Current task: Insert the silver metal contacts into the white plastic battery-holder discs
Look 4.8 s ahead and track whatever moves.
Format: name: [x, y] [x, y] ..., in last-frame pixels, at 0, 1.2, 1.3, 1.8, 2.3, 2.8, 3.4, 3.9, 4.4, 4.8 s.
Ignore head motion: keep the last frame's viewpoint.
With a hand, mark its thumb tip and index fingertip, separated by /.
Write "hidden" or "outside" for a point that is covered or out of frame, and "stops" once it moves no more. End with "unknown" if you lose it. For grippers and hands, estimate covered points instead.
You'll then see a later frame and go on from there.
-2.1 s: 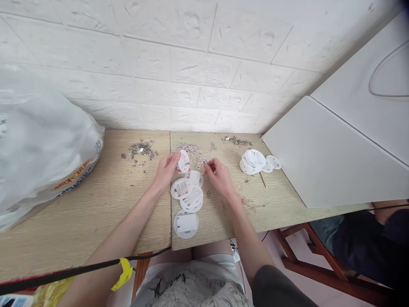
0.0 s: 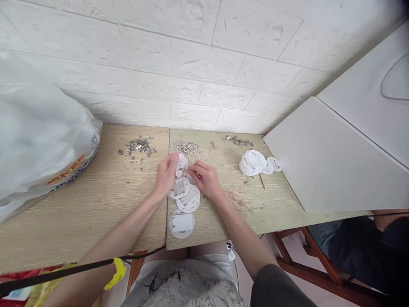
white plastic battery-holder disc: hidden [181, 163] [181, 162] [181, 164] [181, 164] [181, 163] [186, 165] [188, 165] [190, 171] [190, 173]
metal tweezers: [194, 171] [196, 170] [196, 170] [195, 172] [191, 173] [194, 169] [199, 164] [200, 162] [205, 161] [204, 162]
right hand: [189, 170]/[185, 172] [191, 169]/[189, 170] [191, 169]/[188, 171] [190, 170]/[188, 174] [189, 171]/[185, 174] [190, 168]/[189, 171] [190, 166]/[191, 169] [193, 165]/[195, 170] [197, 162]/[198, 167] [197, 163]/[195, 166]

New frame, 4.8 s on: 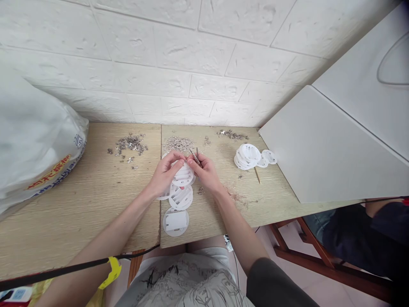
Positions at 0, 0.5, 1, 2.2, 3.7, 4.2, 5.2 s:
white plastic battery-holder disc: [181, 170] [181, 169] [181, 164] [185, 162] [181, 159] [182, 162] [177, 159]
left hand: [186, 160]/[184, 161] [188, 163]/[183, 164] [186, 162]/[181, 148] [195, 171]/[190, 153] [181, 158]/[186, 161] [189, 162]/[189, 164] [175, 151]/[183, 157]
right hand: [188, 160]/[187, 162] [187, 161]/[188, 163] [192, 155]/[193, 160] [191, 158]/[196, 167] [191, 163]/[185, 164] [191, 164]/[188, 171] [193, 162]/[188, 161]

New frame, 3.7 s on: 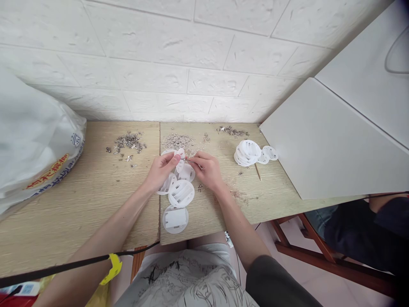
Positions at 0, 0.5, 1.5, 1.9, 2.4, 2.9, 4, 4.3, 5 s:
white plastic battery-holder disc: [180, 157] [181, 160] [175, 157] [178, 159] [179, 159] [179, 161] [164, 154] [166, 157] [167, 155]
metal tweezers: [192, 161] [192, 162] [194, 158] [196, 161] [196, 161] [193, 163] [206, 159] [201, 158] [202, 159]
left hand: [179, 155]/[185, 158] [187, 159]/[188, 161] [173, 149]/[182, 155] [177, 152]/[184, 155] [177, 152]/[185, 155] [180, 155]/[186, 159] [168, 150]/[162, 146] [170, 152]/[161, 141] [169, 152]/[165, 147]
right hand: [190, 161]/[184, 161] [190, 161]/[188, 169] [192, 159]/[187, 158] [190, 161]/[186, 161] [190, 160]/[186, 161] [189, 162]/[184, 164] [209, 151]/[204, 150] [203, 152]/[196, 150] [203, 152]/[198, 154]

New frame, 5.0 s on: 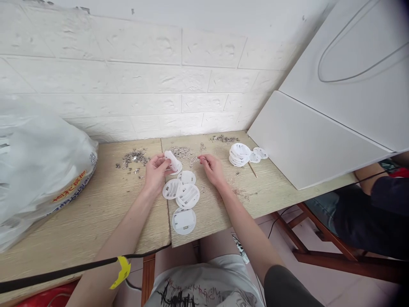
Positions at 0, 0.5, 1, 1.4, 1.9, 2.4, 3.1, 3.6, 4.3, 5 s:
white plastic battery-holder disc: [171, 162] [162, 168] [145, 215] [146, 218] [159, 174] [172, 170] stops
left hand: [173, 159]/[169, 156] [163, 164]/[160, 164] [143, 207]/[146, 211] [146, 208]/[145, 209] [163, 171]/[156, 169] [171, 167]/[168, 165] [163, 165]/[165, 164] [165, 166]/[167, 163] [173, 168]/[170, 162] [166, 168]/[170, 165]
right hand: [202, 157]/[197, 160] [203, 156]/[198, 161] [205, 155]/[200, 160] [204, 155]/[199, 160] [207, 154]/[200, 158] [208, 149]/[205, 148] [192, 150]/[189, 148] [182, 159]/[180, 158] [181, 161]/[179, 162] [174, 167]/[174, 170]

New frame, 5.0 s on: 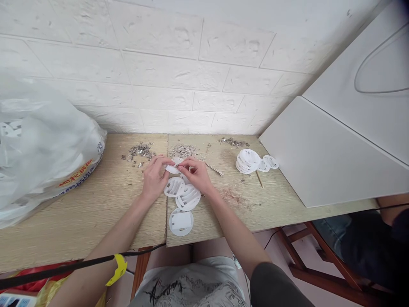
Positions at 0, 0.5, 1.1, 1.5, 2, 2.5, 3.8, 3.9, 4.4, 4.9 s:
left hand: [169, 166]/[173, 164] [168, 168]/[171, 163] [170, 167]/[171, 170] [169, 168]/[173, 171] [171, 168]/[174, 172] [171, 169]/[176, 174] [169, 169]/[175, 167] [169, 169]/[175, 167] [171, 166]/[178, 162] [170, 166]/[178, 164]
right hand: [178, 166]/[177, 169] [178, 167]/[176, 171] [177, 169]/[175, 171] [178, 170]/[176, 174] [178, 171]/[177, 175] [179, 172]/[180, 178] [178, 173]/[180, 177] [178, 174]/[181, 177] [177, 168]/[177, 171] [179, 170]/[180, 173]

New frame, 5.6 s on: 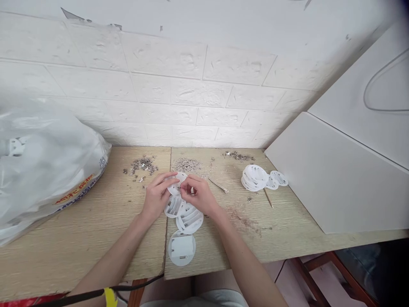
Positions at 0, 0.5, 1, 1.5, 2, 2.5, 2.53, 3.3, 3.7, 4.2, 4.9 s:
left hand: [173, 183]/[181, 182] [171, 181]/[179, 180] [171, 181]/[177, 180] [171, 181]/[177, 180] [173, 183]/[178, 183] [170, 180]/[177, 180] [170, 180]/[177, 180] [170, 182]/[177, 181] [171, 181]/[178, 180] [175, 181]/[176, 175] [183, 187]/[182, 176]
right hand: [183, 192]/[182, 194] [179, 193]/[179, 196] [179, 187]/[179, 189] [181, 188]/[183, 192] [180, 191]/[182, 195] [184, 184]/[184, 185] [183, 184]/[184, 186] [180, 189]/[181, 192] [180, 187]/[182, 189] [186, 179]/[188, 180] [189, 178]/[186, 178]

